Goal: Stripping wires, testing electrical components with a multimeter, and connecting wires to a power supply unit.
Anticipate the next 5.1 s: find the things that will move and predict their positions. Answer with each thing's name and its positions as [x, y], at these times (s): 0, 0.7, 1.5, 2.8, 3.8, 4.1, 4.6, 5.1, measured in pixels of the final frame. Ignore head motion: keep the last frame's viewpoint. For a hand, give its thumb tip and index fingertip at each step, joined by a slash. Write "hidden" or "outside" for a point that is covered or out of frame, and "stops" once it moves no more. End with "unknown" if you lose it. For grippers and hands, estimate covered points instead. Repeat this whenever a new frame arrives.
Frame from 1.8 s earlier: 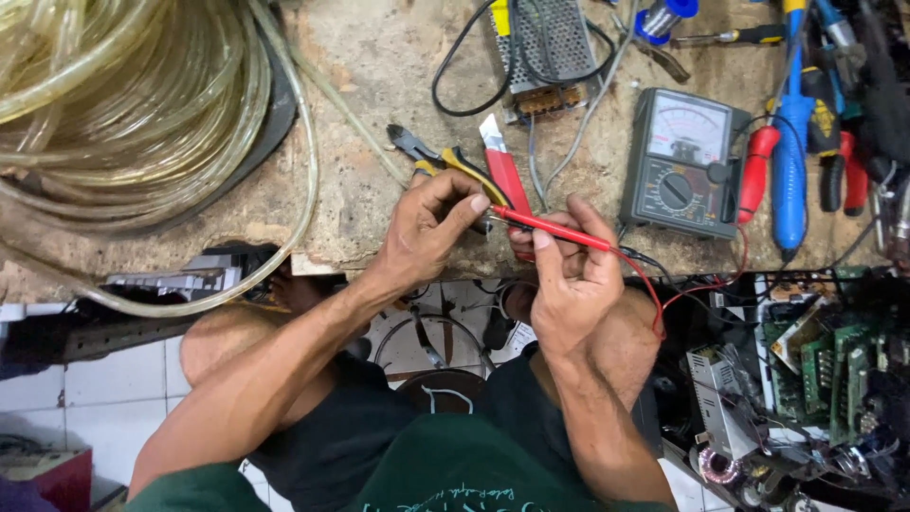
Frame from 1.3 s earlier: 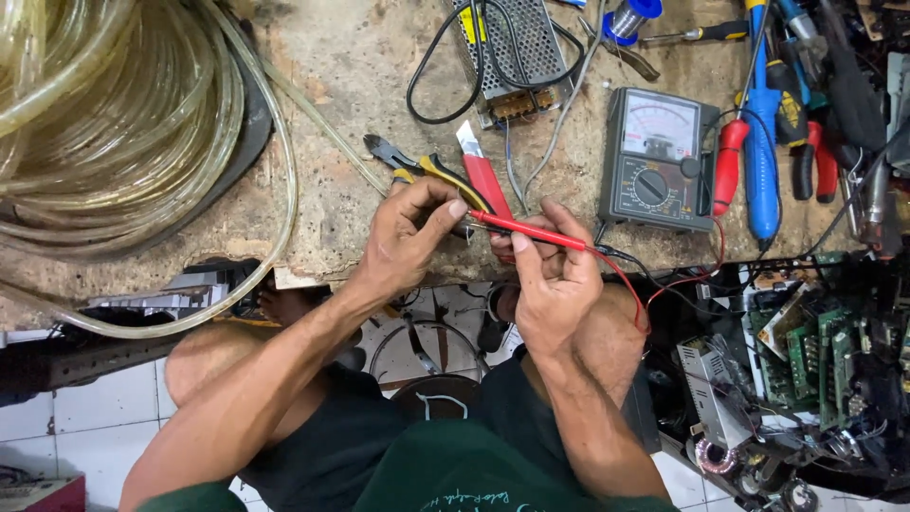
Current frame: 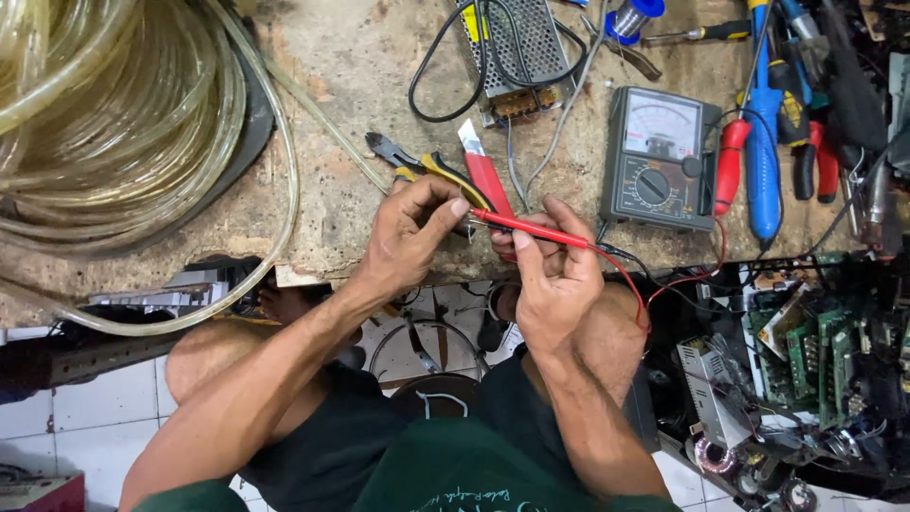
red multimeter probe: [530, 229] [531, 228] [543, 246] [524, 253] [516, 250] [511, 249] [513, 240] [527, 237]
black multimeter probe: [532, 236] [540, 240] [538, 262] hidden [528, 249] [533, 252] [565, 253] [560, 209]
clear rope light's free end: [415, 210] [413, 212] [422, 221] [423, 222] [427, 221] [431, 219] [436, 218] [439, 216]
left hand: [465, 202]/[468, 210] [466, 204]/[468, 211] [450, 226]/[463, 222] [460, 243]/[464, 238] [473, 239]/[468, 235] stops
right hand: [521, 234]/[554, 201] [520, 239]/[552, 204] [549, 250]/[552, 235] [482, 296]/[472, 279] [524, 245]/[526, 238] [523, 245]/[524, 237] [540, 247]/[549, 233] [547, 210]/[552, 197]

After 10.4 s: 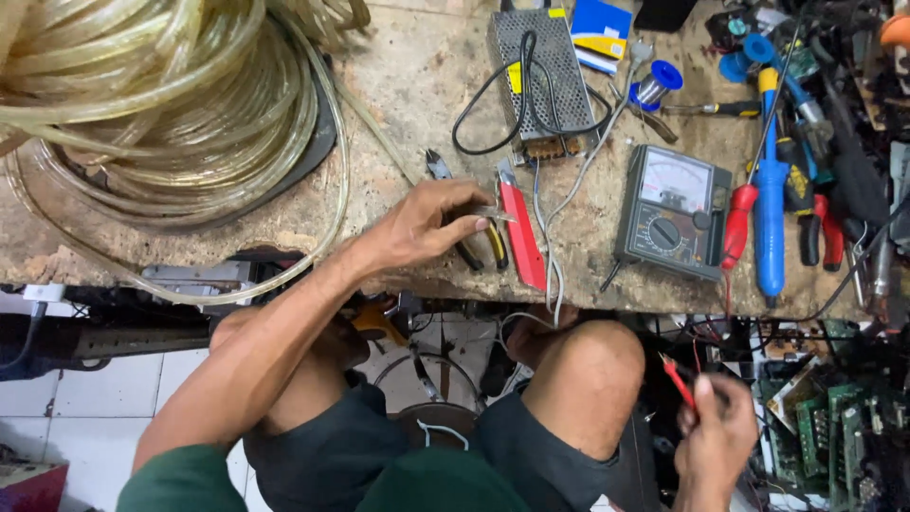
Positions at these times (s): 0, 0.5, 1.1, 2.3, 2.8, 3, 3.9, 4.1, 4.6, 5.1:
clear rope light's free end: [462, 209] [436, 194] [440, 164] [451, 174] [452, 176] [454, 176] [443, 162] [436, 160] [434, 159] [442, 163]
yellow and black cutting pliers: [469, 222] [469, 222] [469, 222] [469, 222] [469, 222] [469, 222] [464, 211] [467, 214] [669, 192] [751, 159]
red utility knife: [520, 228] [520, 228] [520, 228] [520, 228] [520, 228] [520, 228] [485, 206] [492, 206] [731, 188] [759, 203]
left hand: [482, 218]/[492, 216] [468, 193]/[448, 202] [464, 178]/[443, 176] [460, 183]/[450, 183] [463, 185]/[450, 183] [463, 186]/[450, 182] [462, 159]/[439, 165] [461, 153]/[435, 161] [462, 152]/[439, 161] [466, 159]/[439, 163]
right hand: [698, 378]/[705, 380] [639, 418]/[639, 400] [499, 167]/[495, 157] [473, 175]/[471, 175] [479, 175]/[480, 174] [493, 172]/[488, 174] [480, 223]/[490, 179] [489, 233]/[491, 183] [686, 201]/[717, 148] [762, 158]/[789, 137]

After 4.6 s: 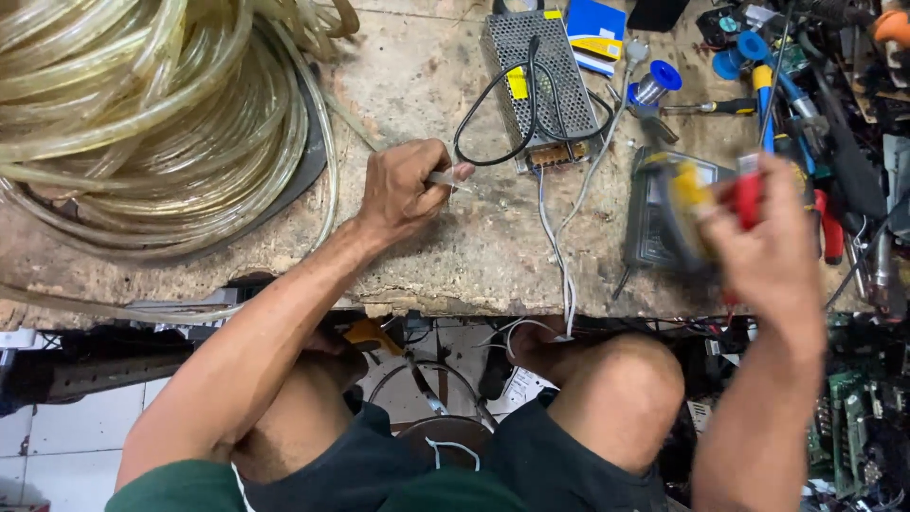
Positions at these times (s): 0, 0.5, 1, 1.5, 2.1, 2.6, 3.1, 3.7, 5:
clear rope light's free end: [437, 176] [444, 179] [446, 181] [447, 181] [448, 179] [446, 178] [458, 190] [465, 201] [465, 205]
yellow and black cutting pliers: [682, 202] [758, 163] [757, 173] stops
red utility knife: [748, 196] [776, 209] [797, 220] stops
gray-white power cord: [560, 235] [560, 235] [560, 235] [569, 246] [577, 252] [589, 229] stops
left hand: [466, 168]/[440, 178] [469, 174]/[440, 179] [466, 175]/[440, 180] [463, 173]/[439, 178] [464, 172]/[442, 179] [468, 173]/[442, 178] [476, 191]/[456, 197] [480, 203]/[470, 193] [464, 190]/[465, 217]
right hand: [701, 210]/[730, 156] [768, 162]/[795, 140] [509, 216]/[509, 207] [546, 245]/[546, 210] [567, 256]/[569, 252] [510, 236]/[501, 217] [503, 220]/[498, 209] [506, 209]/[495, 212] [496, 214]/[493, 210]

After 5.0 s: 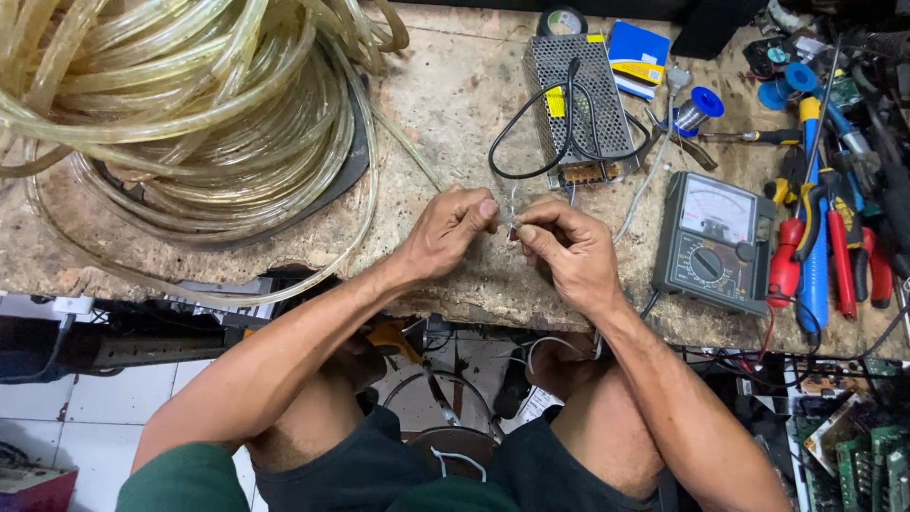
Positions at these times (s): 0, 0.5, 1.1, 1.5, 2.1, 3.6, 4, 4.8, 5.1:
clear rope light's free end: [492, 218] [488, 220] [487, 208] [485, 207] [490, 227] [478, 215] [452, 210] [460, 217] [442, 217]
yellow and black cutting pliers: [798, 203] [798, 203] [798, 203] [798, 203] [798, 203] [798, 203] [798, 203] [897, 200] [616, 268]
left hand: [492, 203]/[491, 230] [494, 216]/[508, 212] [484, 211]/[494, 215] [483, 209]/[487, 238] [491, 218]/[489, 243] [486, 228]/[489, 225] [469, 219]/[455, 237] [472, 230]/[452, 243] [457, 233]/[448, 235]
right hand: [521, 228]/[518, 224] [515, 226]/[512, 223] [515, 217]/[512, 214] [501, 208]/[496, 215] [508, 226]/[505, 229] [503, 217]/[503, 216] [596, 205]/[598, 195] outside [608, 308]/[590, 269]

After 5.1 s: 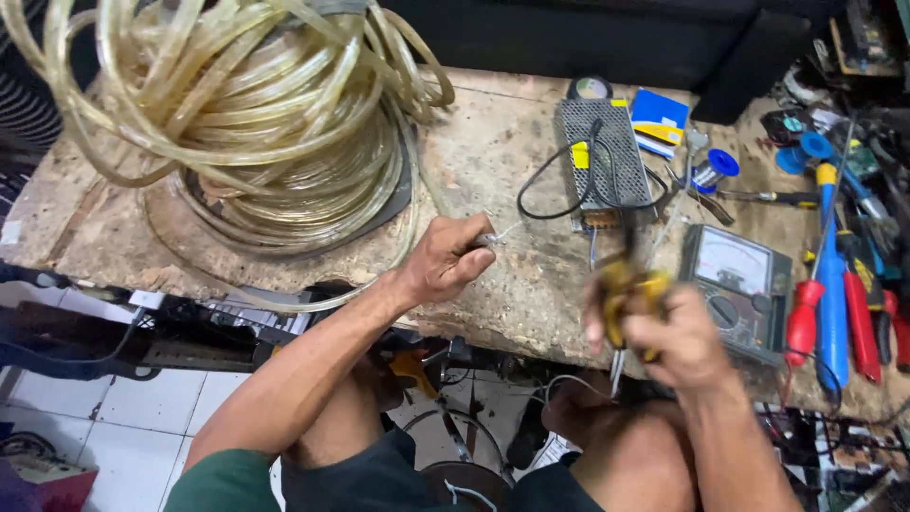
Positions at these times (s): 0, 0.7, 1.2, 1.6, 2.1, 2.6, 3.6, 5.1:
clear rope light's free end: [478, 240] [468, 243] [480, 240] [490, 214] [487, 213] [474, 212] [480, 213] [490, 212]
yellow and black cutting pliers: [630, 292] [524, 286] [534, 283] [542, 260] [541, 257] [526, 270] [526, 269] [539, 270]
left hand: [490, 254]/[481, 257] [475, 256]/[479, 256] [481, 255]/[493, 252] [487, 215]/[512, 216] [494, 226]/[500, 198] [487, 208]/[490, 207] [477, 207]/[499, 214] [494, 209]/[496, 210]
right hand: [623, 330]/[607, 293] [531, 324]/[510, 309] [528, 318]/[537, 311] [550, 281]/[561, 280] [548, 279]/[557, 281] [534, 288]/[545, 290] [521, 296]/[508, 288] [526, 296]/[542, 298]

